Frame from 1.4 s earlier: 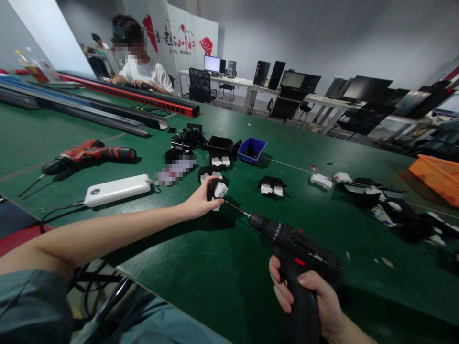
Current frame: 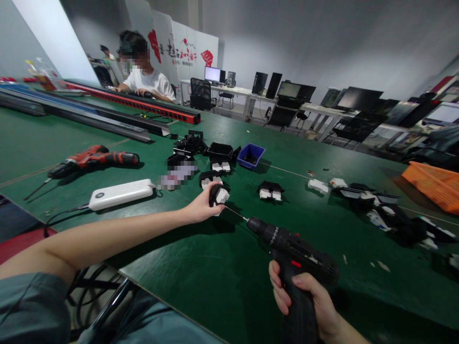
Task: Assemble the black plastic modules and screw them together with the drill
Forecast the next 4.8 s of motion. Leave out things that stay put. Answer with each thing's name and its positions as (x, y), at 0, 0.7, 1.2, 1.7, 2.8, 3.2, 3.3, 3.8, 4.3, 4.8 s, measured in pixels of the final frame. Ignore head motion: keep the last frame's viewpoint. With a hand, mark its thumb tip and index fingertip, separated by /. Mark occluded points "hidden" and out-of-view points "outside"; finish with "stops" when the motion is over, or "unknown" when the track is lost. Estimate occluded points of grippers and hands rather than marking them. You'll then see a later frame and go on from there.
black cordless drill: (293, 255) (293, 255) (293, 255) (292, 257) (294, 256) (294, 256) (295, 256) (357, 248) (306, 231) (304, 235)
black and white plastic module: (219, 196) (219, 197) (219, 197) (220, 199) (230, 182) (251, 185) (251, 185) (245, 182) stops
left hand: (223, 206)/(223, 185) (223, 208)/(224, 186) (223, 208)/(223, 185) (223, 211)/(224, 186) (232, 194)/(240, 170) (249, 196)/(257, 176) (250, 197)/(257, 174) (221, 226)/(222, 226) (208, 244)/(207, 246) (199, 173)/(199, 162)
right hand: (292, 275)/(277, 278) (293, 276)/(277, 275) (294, 276)/(277, 273) (296, 281)/(275, 277) (297, 279)/(277, 277) (296, 279)/(277, 275) (297, 279)/(278, 275) (331, 265)/(330, 247) (311, 248)/(315, 235) (214, 211)/(225, 189)

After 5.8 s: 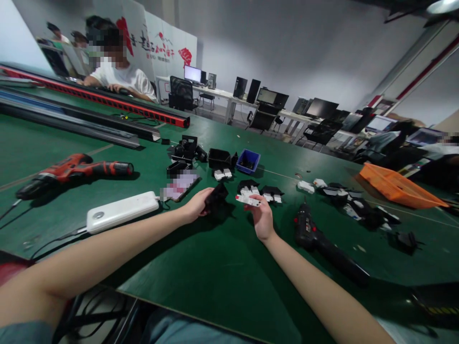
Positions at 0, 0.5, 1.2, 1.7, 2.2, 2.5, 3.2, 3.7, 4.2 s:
black plastic module housing: (217, 200) (218, 199) (224, 201) (227, 200) (228, 202) (229, 204) (211, 194) (213, 195) (215, 197)
white plastic insert: (247, 200) (257, 197) (239, 203) (241, 202) (239, 203) (236, 204) (210, 190) (212, 191) (215, 193)
left hand: (216, 190)/(219, 196) (217, 190)/(221, 190) (222, 192)/(226, 193) (225, 199)/(226, 191) (223, 202)/(227, 193) (224, 205)/(230, 194) (213, 188)/(215, 190) (215, 190)/(216, 193) (218, 192)/(217, 195)
right hand: (258, 204)/(251, 198) (270, 197)/(256, 195) (242, 209)/(245, 197) (245, 207)/(246, 196) (242, 209)/(245, 196) (235, 218)/(242, 194) (229, 221)/(226, 203) (235, 216)/(231, 207) (237, 214)/(236, 204)

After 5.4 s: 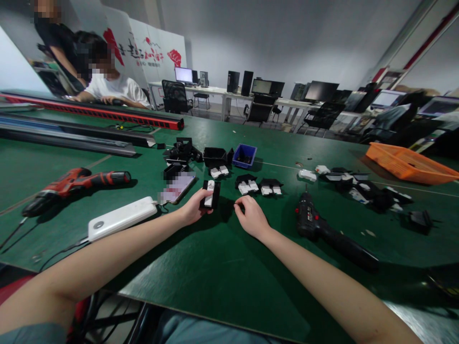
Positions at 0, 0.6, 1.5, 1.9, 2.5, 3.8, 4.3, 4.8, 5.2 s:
black plastic module housing: (211, 195) (214, 194) (220, 203) (220, 202) (214, 196) (218, 199) (220, 204) (215, 199) (215, 197)
white plastic insert: (209, 192) (216, 192) (224, 203) (223, 202) (215, 195) (221, 199) (223, 204) (218, 199) (217, 196)
left hand: (213, 191)/(214, 193) (221, 204)/(218, 190) (226, 218)/(227, 191) (224, 217)/(227, 191) (218, 199)/(217, 192) (224, 206)/(223, 192) (226, 213)/(226, 192) (222, 203)/(223, 191) (224, 202)/(220, 191)
right hand: (237, 205)/(236, 207) (238, 204)/(238, 202) (231, 214)/(226, 212) (232, 217)/(223, 212) (237, 212)/(235, 206) (231, 211)/(231, 212) (230, 212)/(231, 215) (243, 214)/(239, 209) (236, 211)/(233, 206)

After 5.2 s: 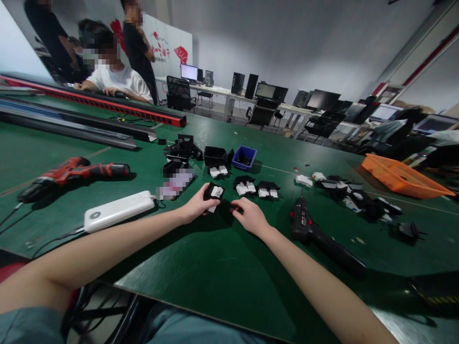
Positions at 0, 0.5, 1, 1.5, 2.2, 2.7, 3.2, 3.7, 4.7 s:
black plastic module housing: (214, 196) (213, 196) (213, 195) (213, 196) (215, 199) (218, 202) (217, 201) (217, 202) (216, 205)
white plastic insert: (216, 195) (216, 195) (216, 195) (215, 196) (218, 198) (222, 203) (220, 201) (220, 202) (219, 205)
left hand: (222, 201)/(218, 190) (221, 200)/(217, 189) (221, 201)/(218, 188) (221, 201)/(218, 189) (221, 207)/(219, 188) (222, 214)/(222, 190) stops
right hand: (233, 210)/(231, 206) (234, 212)/(229, 210) (232, 216)/(228, 215) (236, 220)/(234, 214) (232, 211)/(231, 212) (224, 213)/(222, 214) (226, 208)/(228, 214) (224, 213)/(223, 215) (239, 217)/(233, 218)

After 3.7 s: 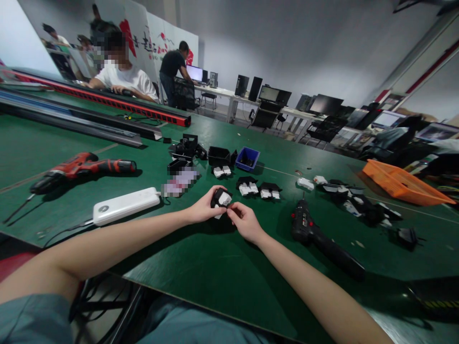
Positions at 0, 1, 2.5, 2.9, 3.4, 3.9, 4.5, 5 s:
black cordless drill: (306, 227) (306, 227) (288, 232) (285, 232) stops
left hand: (226, 210)/(228, 191) (225, 212)/(227, 192) (224, 199)/(221, 184) (224, 201)/(221, 185) (225, 202)/(222, 185) stops
right hand: (227, 211)/(227, 213) (243, 215)/(237, 216) (291, 242)/(276, 248) (289, 241)/(276, 248) stops

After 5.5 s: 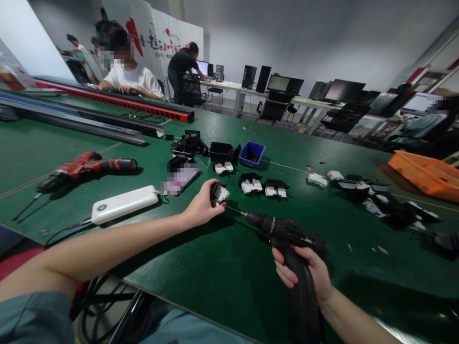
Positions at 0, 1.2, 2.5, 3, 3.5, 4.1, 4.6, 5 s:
black cordless drill: (288, 239) (298, 240) (320, 238) (329, 227) (315, 231) (313, 231) stops
black plastic module housing: (219, 195) (228, 184) stops
white plastic insert: (222, 195) (231, 187) (225, 188) stops
black and white plastic module: (224, 167) (224, 167) (219, 157) (217, 208) (215, 209) (215, 211) (215, 210) (219, 196)
left hand: (224, 204)/(219, 182) (229, 194)/(237, 174) (220, 169)/(217, 149) (223, 200)/(226, 199) (219, 200)/(226, 206) (219, 208)/(226, 207) (220, 207)/(226, 206) (224, 208)/(222, 185)
right hand: (292, 245)/(281, 260) (293, 245)/(279, 260) (313, 243)/(293, 251) (326, 237)/(331, 208) (325, 242)/(319, 211) (233, 171)/(233, 168) (230, 164)/(231, 165) (243, 211)/(241, 213)

